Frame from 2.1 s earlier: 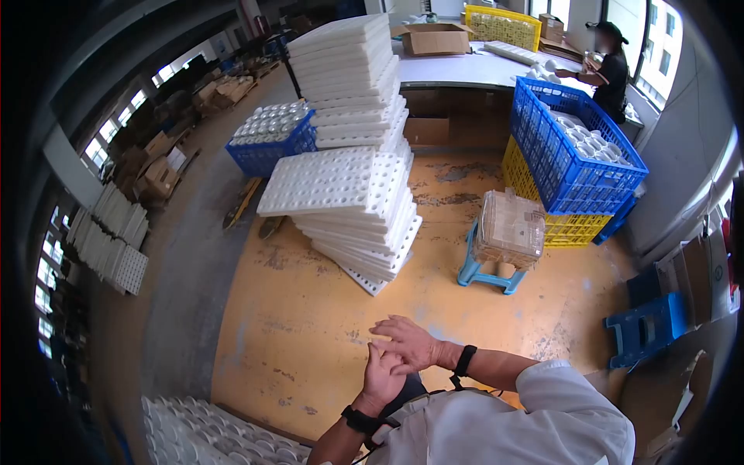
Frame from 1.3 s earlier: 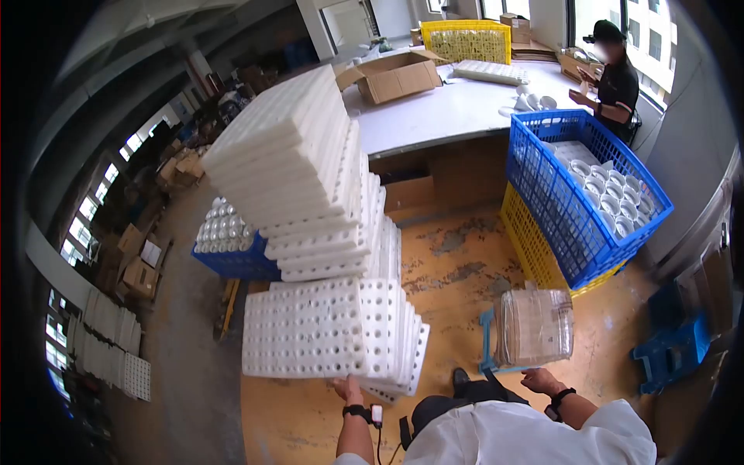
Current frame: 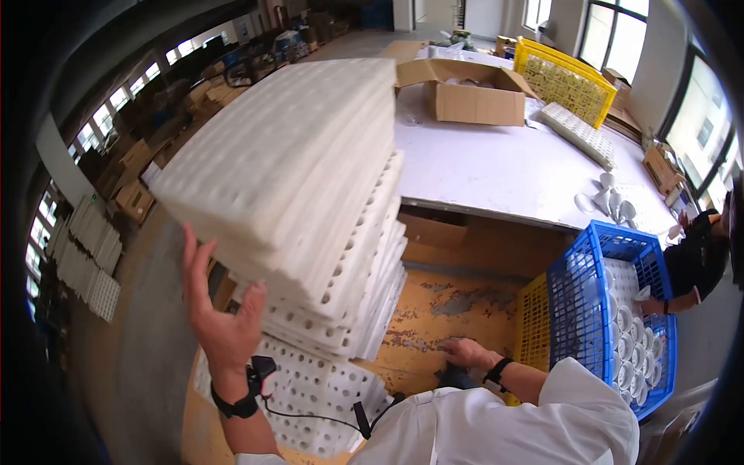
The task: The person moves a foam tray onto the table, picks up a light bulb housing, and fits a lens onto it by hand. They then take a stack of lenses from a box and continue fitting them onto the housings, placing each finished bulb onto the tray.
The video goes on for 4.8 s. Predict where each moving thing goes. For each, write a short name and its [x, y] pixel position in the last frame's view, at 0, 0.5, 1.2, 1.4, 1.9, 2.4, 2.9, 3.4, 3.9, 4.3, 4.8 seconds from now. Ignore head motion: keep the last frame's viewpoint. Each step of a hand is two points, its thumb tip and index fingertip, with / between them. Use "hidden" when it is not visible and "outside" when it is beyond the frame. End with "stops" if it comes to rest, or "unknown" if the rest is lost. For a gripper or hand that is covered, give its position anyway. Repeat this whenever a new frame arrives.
white perforated foam tray: [262, 134] [386, 59] [510, 187] [505, 190] [506, 194] [506, 186] stops
white bulb housing: hidden [602, 199] [602, 199] [602, 199] [602, 199] [601, 199] [569, 152] [526, 164] [507, 165] [504, 172] [507, 159]
clear round lens: hidden [584, 203] [584, 203] [584, 203] [584, 203] [584, 203] [584, 203] [582, 200] [568, 183] [554, 168] [531, 146]
left hand: [251, 283]/[211, 247] [364, 124]/[318, 102] [465, 200]/[466, 189] [451, 197]/[452, 190] [460, 199]/[457, 189] [465, 192]/[460, 187] [557, 166]/[554, 164] [529, 182]/[530, 175] [511, 174]/[498, 170] [508, 183]/[494, 180] [507, 170]/[497, 166]
right hand: [446, 357]/[440, 346] [513, 307]/[508, 300] [576, 226]/[575, 221] [584, 201]/[583, 196] [586, 201]/[592, 199] [600, 211]/[604, 207] [567, 165]/[565, 165] [579, 202]/[587, 194] [562, 184]/[562, 171] [537, 163]/[536, 148] [541, 157]/[523, 137]

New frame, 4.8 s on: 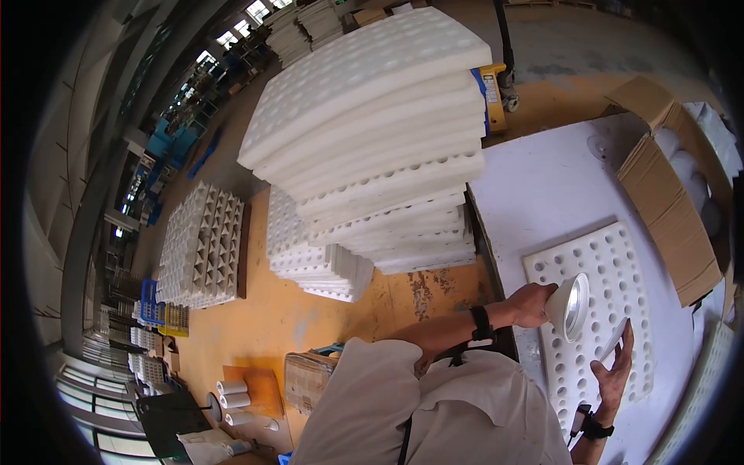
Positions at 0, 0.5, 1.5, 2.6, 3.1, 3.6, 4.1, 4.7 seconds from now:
white bulb housing: [567, 307] [581, 312] [605, 330] [621, 348] [626, 349] [632, 358] [630, 361] [623, 358]
clear round lens: [611, 343] [613, 336] [617, 336] [626, 353] [629, 353] [635, 362] [632, 364] [625, 360]
left hand: [552, 314]/[556, 297] [566, 316]/[577, 298] [579, 340]/[593, 320] [608, 379]/[642, 326] [613, 373]/[647, 328] [625, 377]/[653, 342] [620, 381]/[652, 345] [614, 379]/[642, 334]
right hand: [594, 367]/[628, 320] [584, 365]/[632, 313] [580, 360]/[634, 316] [593, 361]/[639, 344] [600, 358]/[645, 345] [598, 368]/[647, 358] [594, 373]/[641, 362] [592, 370]/[640, 351]

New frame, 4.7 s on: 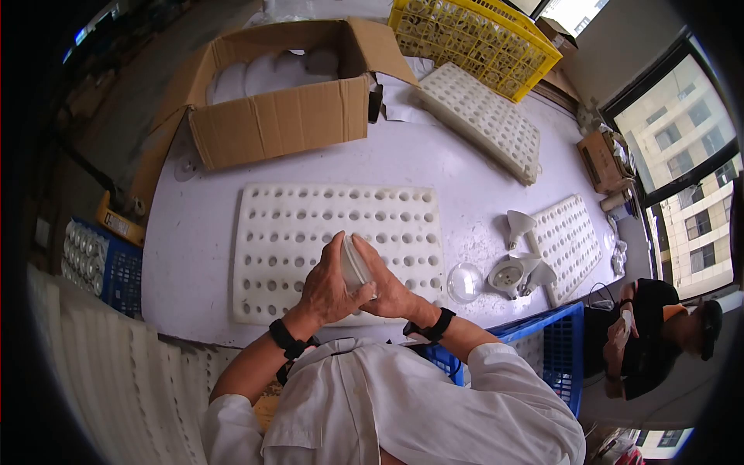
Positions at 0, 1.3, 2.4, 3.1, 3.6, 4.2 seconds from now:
white bulb housing: [353, 266] [355, 257] [348, 277] [225, 200] [233, 203] [242, 205]
clear round lens: [358, 263] [356, 254] [350, 275] [224, 198] [231, 201] [242, 203]
left hand: [370, 286]/[338, 233] [341, 260]/[355, 248] [349, 278]/[338, 254] [220, 198]/[223, 193] [226, 200]/[228, 196] [223, 207]/[230, 212]
right hand: [357, 300]/[356, 240] [363, 287]/[376, 220] [355, 278]/[354, 252] [399, 283]/[396, 279] [423, 293]/[425, 282] [506, 290]/[512, 285]

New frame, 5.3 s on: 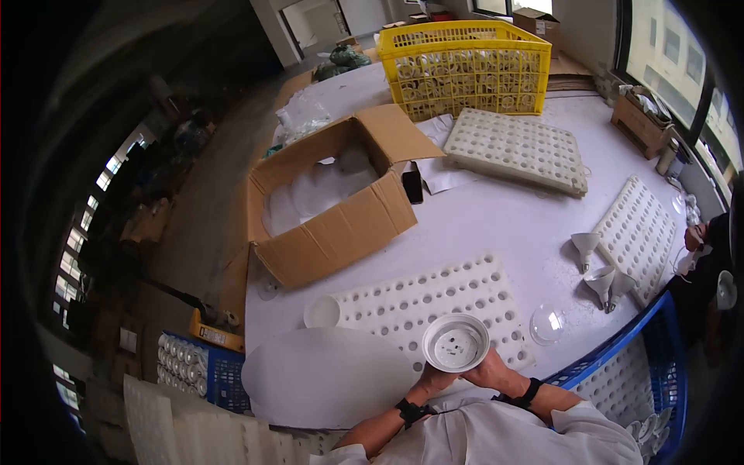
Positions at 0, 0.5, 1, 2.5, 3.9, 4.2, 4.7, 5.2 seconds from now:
white bulb housing: [456, 344] [424, 350] [422, 353] [459, 349] [449, 349] [444, 349] stops
clear round lens: [548, 323] [543, 321] [541, 320] [469, 344] [452, 337] [447, 336] [447, 332] [440, 335]
left hand: [467, 364]/[461, 341] [439, 369]/[438, 355] [437, 373]/[432, 358] [463, 371]/[451, 329] [424, 327]/[448, 328] [425, 328]/[447, 331] [415, 321]/[447, 324] [415, 325]/[441, 334]
right hand: [450, 369]/[449, 350] [545, 337]/[549, 303] [540, 339]/[546, 301] [459, 375]/[467, 324] [456, 363]/[450, 327] [450, 362]/[447, 328] [452, 365]/[452, 321] [442, 358]/[446, 326]

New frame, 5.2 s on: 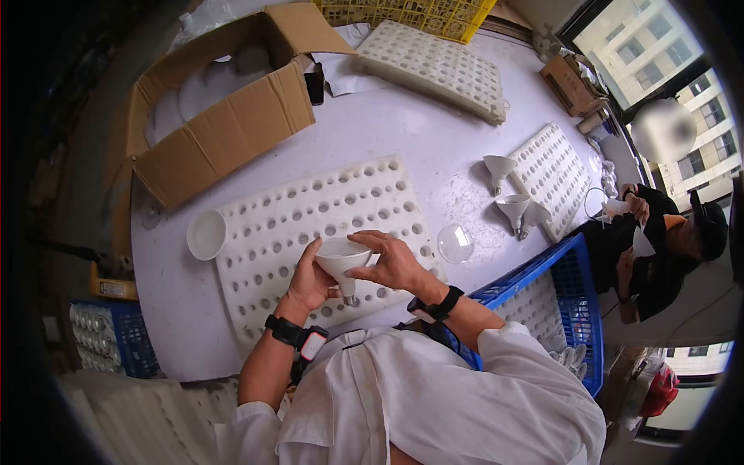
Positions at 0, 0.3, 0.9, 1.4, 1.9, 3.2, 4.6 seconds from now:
white bulb housing: [344, 263] [346, 262] [321, 254] [266, 226] [260, 217] stops
clear round lens: [344, 249] [344, 254] [320, 251] [265, 223] [258, 216] stops
stack of clear lenses: [251, 60] [251, 60] [251, 60] [251, 60] [251, 60] [228, 70] [409, 163]
left hand: [315, 237]/[344, 247] [320, 248]/[346, 246] [323, 262]/[310, 235] [272, 233]/[257, 217] [267, 246]/[256, 232] [268, 265]/[266, 259] [270, 264]/[271, 255]
right hand: [351, 277]/[352, 237] [351, 276]/[349, 241] [333, 263]/[336, 225] [278, 220]/[285, 194] [236, 76]/[243, 58] [227, 82]/[215, 62] [410, 152]/[404, 148]

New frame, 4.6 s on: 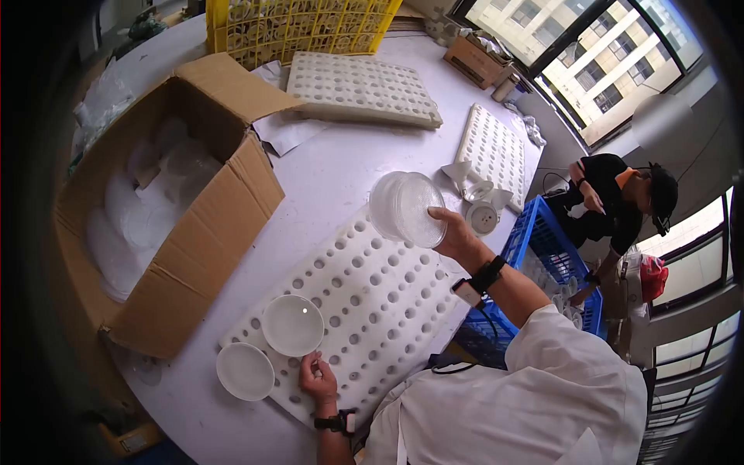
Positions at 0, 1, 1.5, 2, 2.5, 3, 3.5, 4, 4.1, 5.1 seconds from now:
stack of clear lenses: [408, 209] [501, 255] [504, 255] [499, 236] [473, 246] [467, 245] [466, 246] [469, 243] [469, 243] [483, 241]
left hand: [317, 360]/[313, 352] [478, 283]/[447, 280] [480, 240]/[473, 246] [480, 237]/[472, 227] [462, 235]/[453, 233] [444, 233]/[441, 233] [445, 239]/[433, 238] [454, 231]/[442, 231] [454, 230]/[444, 231] [459, 286]/[448, 281]
right hand: [430, 209]/[409, 202] [496, 283]/[508, 240] [507, 268]/[522, 277] [491, 259]/[520, 255] [486, 231]/[467, 228] [476, 225]/[462, 230] [477, 227]/[465, 227] [476, 228]/[462, 223] [474, 230]/[460, 226] [495, 225]/[493, 218]

